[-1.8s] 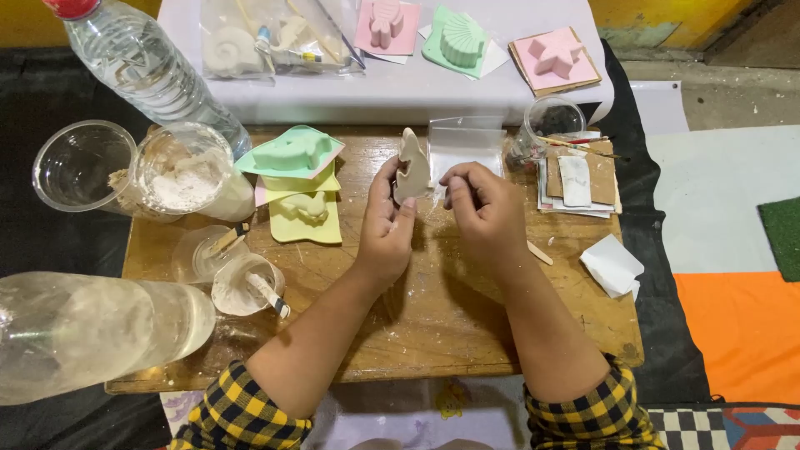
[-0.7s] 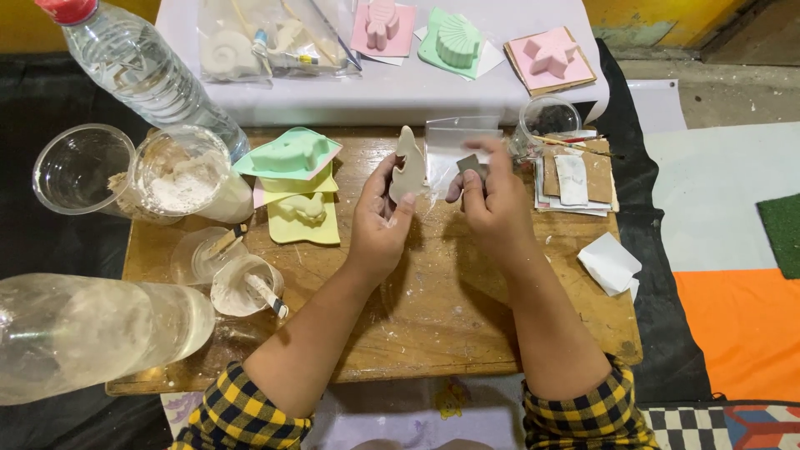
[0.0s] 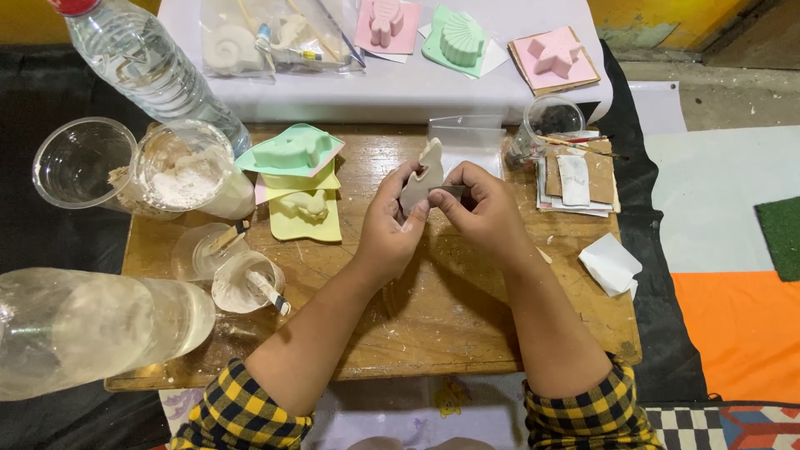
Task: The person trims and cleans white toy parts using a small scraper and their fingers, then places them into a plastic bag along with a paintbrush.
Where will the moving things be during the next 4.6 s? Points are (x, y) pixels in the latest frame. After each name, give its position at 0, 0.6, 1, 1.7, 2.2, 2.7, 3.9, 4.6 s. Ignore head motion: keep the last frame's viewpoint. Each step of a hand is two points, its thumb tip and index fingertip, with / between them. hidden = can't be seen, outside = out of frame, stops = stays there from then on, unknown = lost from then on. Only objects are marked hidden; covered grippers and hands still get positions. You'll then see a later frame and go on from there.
small dark gray scraper: (450, 193) (451, 197) (455, 188) (444, 200) (451, 193) (454, 186) (458, 177) (451, 196)
right hand: (431, 192)/(441, 199) (429, 195)/(445, 199) (435, 187)/(452, 191) (432, 206)/(447, 203) (432, 196)/(446, 198) (438, 188)/(450, 191) (455, 169)/(463, 177) (430, 194)/(447, 201)

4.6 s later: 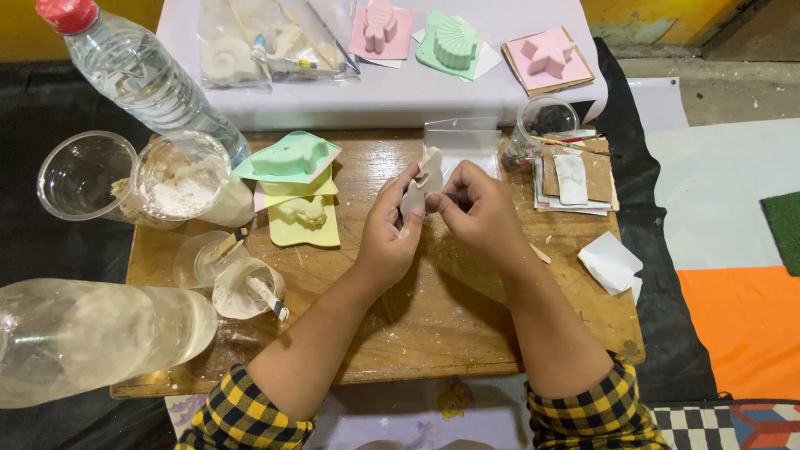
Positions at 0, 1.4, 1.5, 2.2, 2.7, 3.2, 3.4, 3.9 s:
white plaster dolphin figure: (421, 186) (419, 200) (412, 194) (414, 189) (399, 187) (398, 190) (398, 192) (405, 192)
small dark gray scraper: (448, 198) (479, 180) (476, 180) (448, 177) (451, 173) (448, 184) (451, 189) (464, 181)
left hand: (419, 206)/(414, 159) (413, 207)/(404, 178) (406, 199)/(398, 181) (412, 197)/(402, 167) (396, 188)/(374, 160) (419, 198)/(393, 170) (415, 200)/(392, 174) (413, 202)/(390, 172)
right hand: (427, 196)/(444, 203) (455, 164)/(452, 175) (474, 154)/(467, 182) (455, 162)/(438, 181) (452, 177)/(449, 170) (431, 182)/(448, 183) (434, 187)/(452, 190) (446, 179)/(459, 185)

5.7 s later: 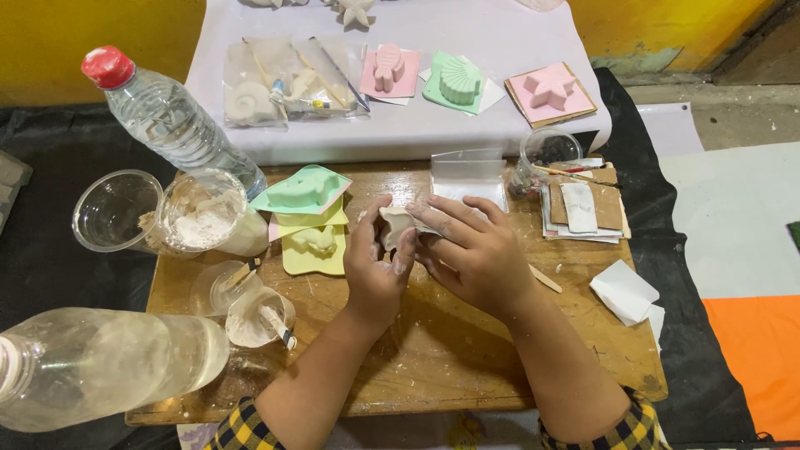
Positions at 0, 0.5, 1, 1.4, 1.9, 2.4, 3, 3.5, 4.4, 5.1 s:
white plaster dolphin figure: (399, 226) (401, 226) (420, 233) (425, 232) (443, 221) (448, 211) (430, 234) (435, 230) (426, 230) (423, 226)
left hand: (411, 237)/(385, 201) (414, 232)/(392, 195) (410, 228)/(404, 195) (396, 226)/(405, 196) (399, 219)/(421, 217) (432, 235)/(433, 235) (418, 227)/(423, 216) (410, 225)/(419, 216) (407, 222)/(419, 212) (415, 227)/(410, 208)
right hand: (414, 248)/(424, 243) (417, 243)/(427, 246) (443, 229)/(439, 216) (429, 250)/(436, 238) (450, 233)/(450, 240) (454, 223)/(456, 229) (444, 231)/(442, 243) (417, 260)/(428, 249) (425, 245)/(440, 233) (440, 225)/(450, 210)

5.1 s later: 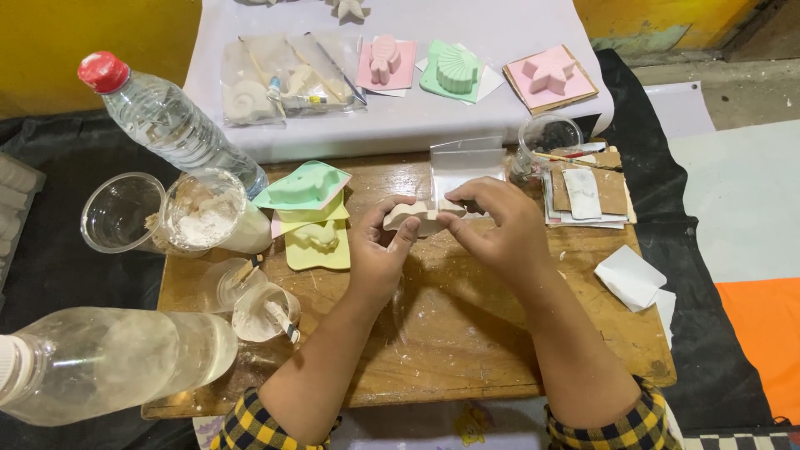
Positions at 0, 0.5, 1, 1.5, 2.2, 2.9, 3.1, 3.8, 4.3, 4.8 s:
white plaster dolphin figure: (422, 216) (419, 215) (416, 220) (420, 218) (400, 196) (404, 201) stops
left hand: (415, 217)/(410, 199) (411, 214)/(405, 193) (391, 207)/(397, 193) (374, 206)/(399, 194) (398, 212)/(386, 194) (411, 229)/(380, 175) (416, 234)/(376, 177) (415, 235)/(378, 178) stops
right hand: (439, 214)/(449, 199) (471, 186)/(474, 212) (431, 227)/(435, 222) (459, 203)/(453, 206) (453, 207)/(465, 179) (431, 218)/(441, 210) (426, 220)/(439, 215) (431, 214)/(450, 214) stops

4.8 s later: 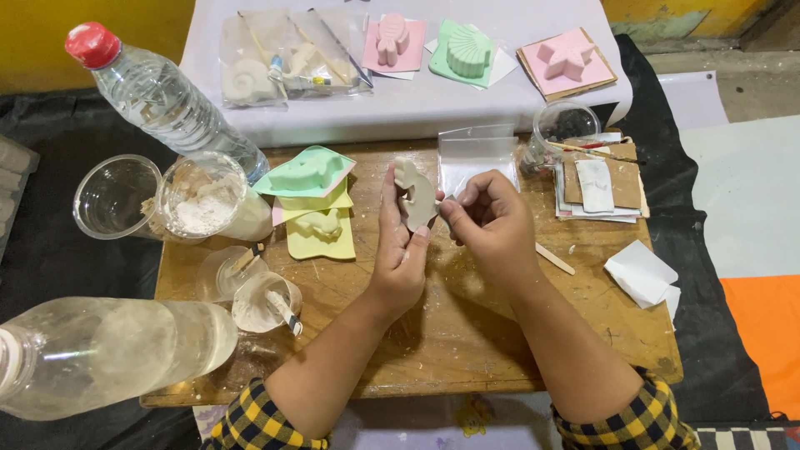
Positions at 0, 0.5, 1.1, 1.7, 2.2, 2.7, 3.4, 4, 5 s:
white plaster dolphin figure: (418, 195) (418, 196) (420, 196) (424, 197) (422, 194) (426, 195) (428, 198) (429, 199) (442, 206)
small dark gray scraper: (444, 206) (447, 204) (449, 201) (455, 196) (446, 202) (457, 197) (449, 210) (449, 213) (457, 208)
left hand: (424, 228)/(391, 169) (426, 229)/(392, 168) (425, 226)/(394, 169) (427, 234)/(401, 164) (432, 231)/(401, 164) (434, 231)/(407, 168) (431, 232)/(412, 171) (430, 233)/(414, 174) (440, 235)/(435, 176)
right hand: (444, 205)/(466, 207) (445, 208)/(465, 211) (445, 205)/(470, 196) (454, 195)/(474, 192) (441, 206)/(454, 205) (457, 197)/(468, 185) (449, 216)/(458, 212) (449, 218)/(457, 214) (454, 211)/(467, 209)

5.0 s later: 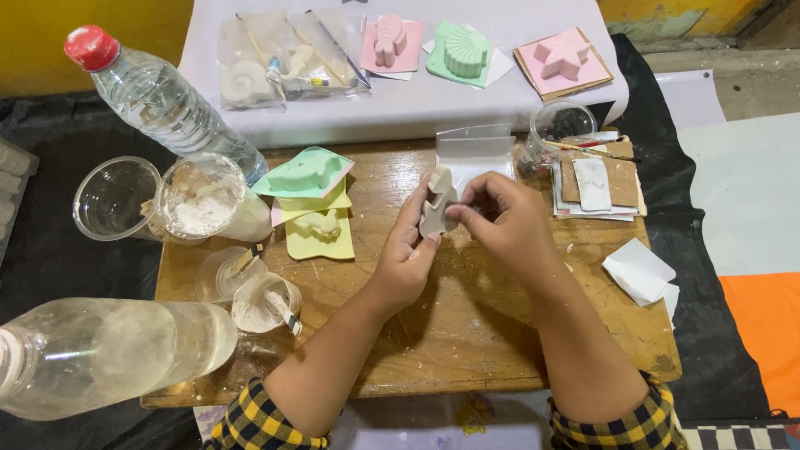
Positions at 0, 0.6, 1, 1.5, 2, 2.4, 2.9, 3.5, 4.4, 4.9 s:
white plaster dolphin figure: (438, 205) (443, 208) (447, 210) (444, 210) (445, 211) (443, 207) (440, 224) (445, 222) (440, 226) (439, 226)
small dark gray scraper: (452, 206) (455, 203) (463, 194) (444, 217) (441, 220) (461, 188) (445, 208) hidden hidden hidden
left hand: (436, 233)/(431, 175) (439, 240)/(438, 180) (440, 243)/(440, 182) (442, 246)/(440, 186) (443, 247)/(440, 183) (440, 237)/(427, 192) (460, 243)/(442, 205) (450, 250)/(444, 225) (441, 251)/(446, 218) (440, 249)/(446, 206)
right hand: (450, 210)/(462, 207) (450, 205)/(468, 205) (452, 199)/(473, 202) (449, 217)/(461, 219) (447, 221)/(455, 219) (464, 189)/(472, 192) (449, 210)/(454, 210) (448, 223)/(440, 218) (450, 226)/(441, 230) (449, 234)/(442, 233)

